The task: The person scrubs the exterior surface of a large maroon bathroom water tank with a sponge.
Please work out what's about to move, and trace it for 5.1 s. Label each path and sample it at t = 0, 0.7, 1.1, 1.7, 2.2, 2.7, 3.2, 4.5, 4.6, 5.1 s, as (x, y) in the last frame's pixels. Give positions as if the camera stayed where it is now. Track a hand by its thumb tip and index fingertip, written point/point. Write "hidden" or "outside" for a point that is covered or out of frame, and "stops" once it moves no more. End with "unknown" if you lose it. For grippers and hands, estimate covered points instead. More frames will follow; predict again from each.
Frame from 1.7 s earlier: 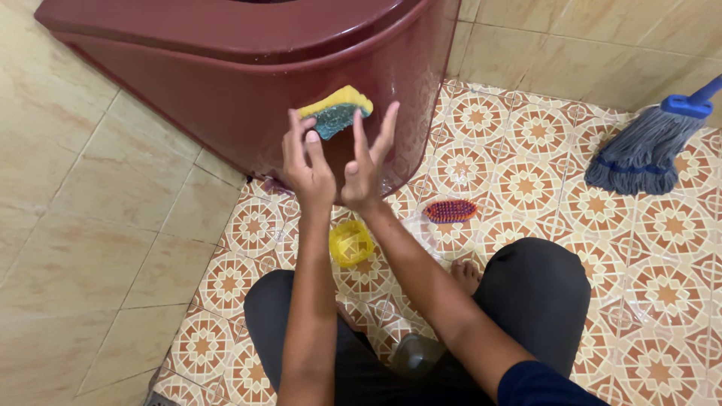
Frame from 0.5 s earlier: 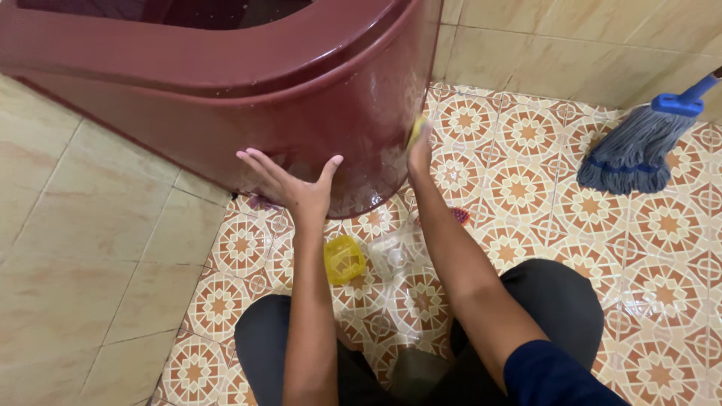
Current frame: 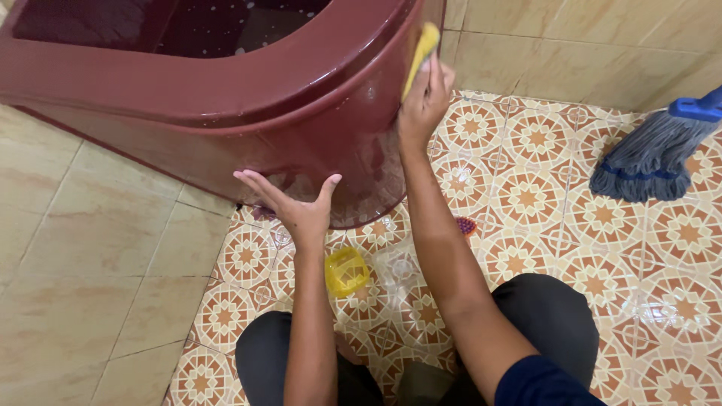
yellow and green sponge: (422, 56) (427, 55) (424, 70) (429, 78) (422, 148) (435, 64) (398, 115) (203, 211) (165, 194) (243, 224)
left hand: (339, 178)/(243, 170) (344, 181)/(245, 172) (343, 178)/(239, 172) (343, 184)/(245, 175) (343, 185)/(247, 176) (344, 186)/(246, 178) (343, 182)/(245, 176) (184, 194)/(194, 203) (160, 187)/(168, 190) (221, 213)/(235, 212)
right hand: (426, 71)/(432, 54) (425, 74)/(429, 60) (435, 71)/(424, 69) (454, 88)/(431, 80) (445, 132)/(422, 137) (452, 92)/(434, 75) (414, 119)/(403, 112) (282, 180)/(302, 137) (279, 181)/(300, 136) (278, 184)/(296, 136)

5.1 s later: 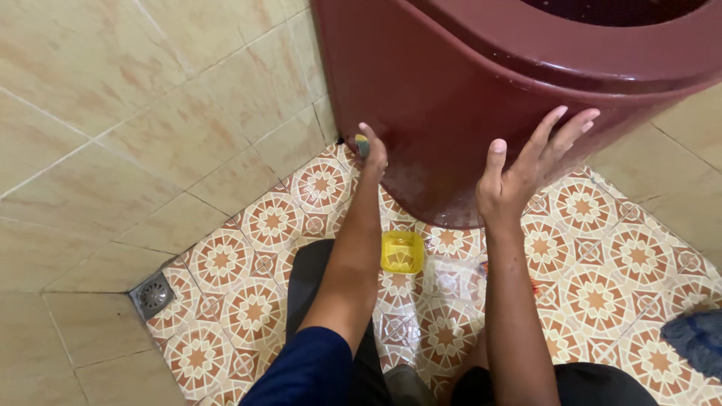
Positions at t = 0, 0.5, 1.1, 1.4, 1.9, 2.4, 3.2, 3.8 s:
yellow and green sponge: (362, 145) (421, 59) (461, 114) (446, 124) (495, 145) (541, 124) (586, 175) (560, 186)
left hand: (359, 123)/(360, 131) (423, 108)/(415, 79) (459, 156)/(456, 128) (458, 161)/(453, 134) (494, 180)/(490, 149) (506, 172)/(507, 139) (519, 185)/(464, 119) (519, 179)/(472, 114)
right hand: (503, 136)/(564, 111) (509, 131)/(566, 110) (510, 141)/(558, 116) (507, 142)/(560, 114) (510, 171)/(507, 144) (523, 168)/(548, 130) (614, 196)/(588, 172) (606, 179)/(578, 168)

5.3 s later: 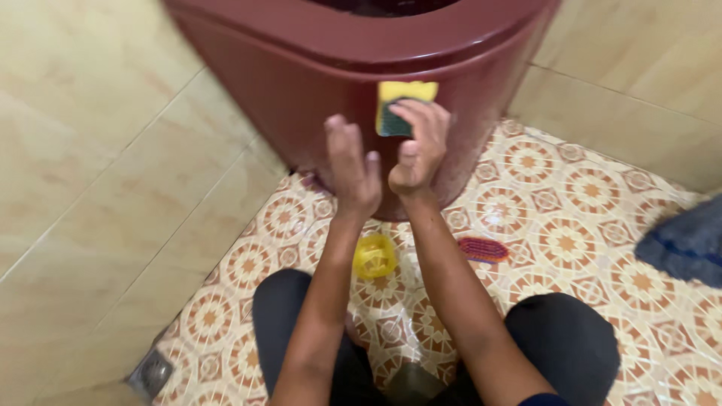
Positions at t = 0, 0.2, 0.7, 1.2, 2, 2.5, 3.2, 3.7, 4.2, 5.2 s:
yellow and green sponge: (404, 106) (338, 114) (318, 174) (196, 58) (284, 132) (291, 103) (356, 139) (353, 131) (337, 95) (449, 72)
left hand: (373, 153)/(343, 124) (361, 154)/(340, 121) (308, 165)/(313, 171) (218, 86)/(208, 67) (288, 128)/(282, 121) (316, 119)/(295, 101) (377, 147)/(358, 130) (374, 141)/(359, 123) (366, 122)/(353, 98) (368, 135)/(316, 97)
right hand: (416, 140)/(404, 106) (342, 153)/(340, 120) (371, 107)/(414, 72) (371, 112)/(416, 75) (368, 112)/(411, 70) (373, 115)/(413, 74) (387, 121)/(414, 78) (392, 116)/(413, 74) (359, 140)/(352, 114) (405, 123)/(451, 81)

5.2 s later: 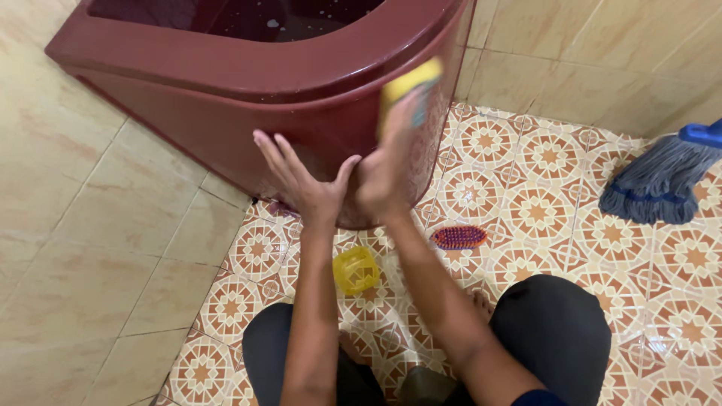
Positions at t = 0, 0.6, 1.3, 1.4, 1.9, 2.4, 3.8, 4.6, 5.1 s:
yellow and green sponge: (408, 90) (430, 128) (416, 148) (403, 131) (401, 178) (383, 163) (292, 177) (267, 185) (157, 114)
left hand: (338, 161)/(274, 136) (359, 166)/(273, 138) (355, 163)/(268, 136) (356, 163)/(268, 137) (354, 162)/(267, 137) (350, 163)/(271, 137) (298, 183)/(286, 180) (261, 168)/(255, 170) (182, 125)/(155, 118)
right hand: (374, 151)/(413, 98) (442, 131)/(439, 124) (417, 157)/(420, 138) (397, 168)/(407, 130) (422, 158)/(400, 163) (376, 173)/(396, 153) (330, 174)/(329, 121) (336, 148)/(369, 113) (335, 150)/(363, 112)

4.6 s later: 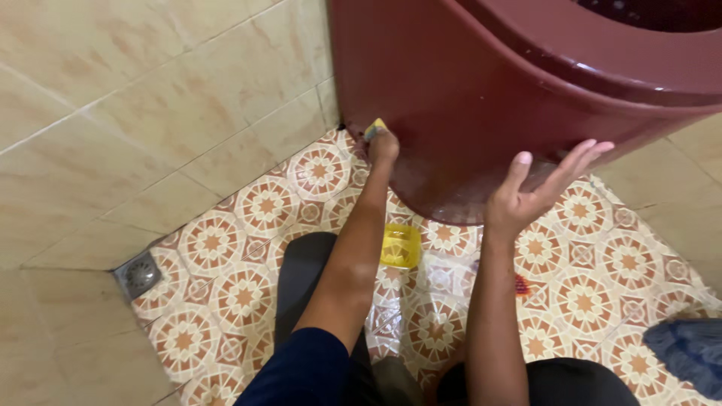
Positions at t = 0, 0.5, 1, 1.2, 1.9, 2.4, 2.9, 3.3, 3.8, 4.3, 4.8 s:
yellow and green sponge: (375, 131) (359, 3) (413, 15) (427, 81) (572, 129) outside (681, 120) (624, 108) (444, 29) (561, 114) (703, 128)
left hand: (383, 113)/(373, 110) (371, 29)/(352, 5) (417, 37)/(408, 9) (434, 98)/(416, 73) (550, 156)/(554, 121) (552, 170)/(516, 85) (549, 167)/(509, 84) (543, 142)/(506, 89) (469, 55)/(432, 9) (542, 141)/(547, 101) (535, 171)/(507, 100)
right hand: (528, 156)/(592, 147) (523, 156)/(593, 143) (517, 162)/(590, 145) (517, 161)/(589, 145) (570, 189)/(585, 143) outside outside (553, 177)/(621, 117) (677, 206)/(648, 131) (595, 200)/(595, 125) (680, 157)/(706, 120)

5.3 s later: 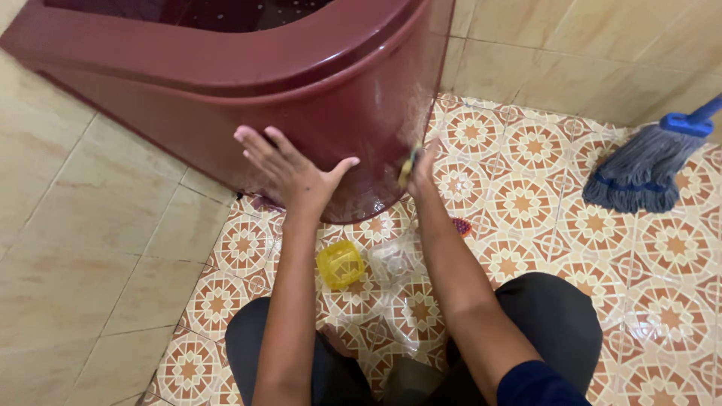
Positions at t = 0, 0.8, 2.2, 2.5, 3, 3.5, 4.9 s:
yellow and green sponge: (411, 166) (395, 106) (348, 135) (369, 173) (345, 170) (251, 185) (162, 142)
left hand: (358, 158)/(265, 130) (355, 163)/(261, 141) (341, 172)/(280, 136) (334, 168)/(265, 143) (326, 193)/(312, 173) (296, 197)/(269, 194) (185, 157)/(174, 148)
right hand: (441, 134)/(420, 136) (407, 116)/(403, 97) (362, 140)/(375, 127) (368, 169)/(383, 157) (354, 180)/(360, 161) (282, 205)/(281, 168) (323, 153)/(347, 117)

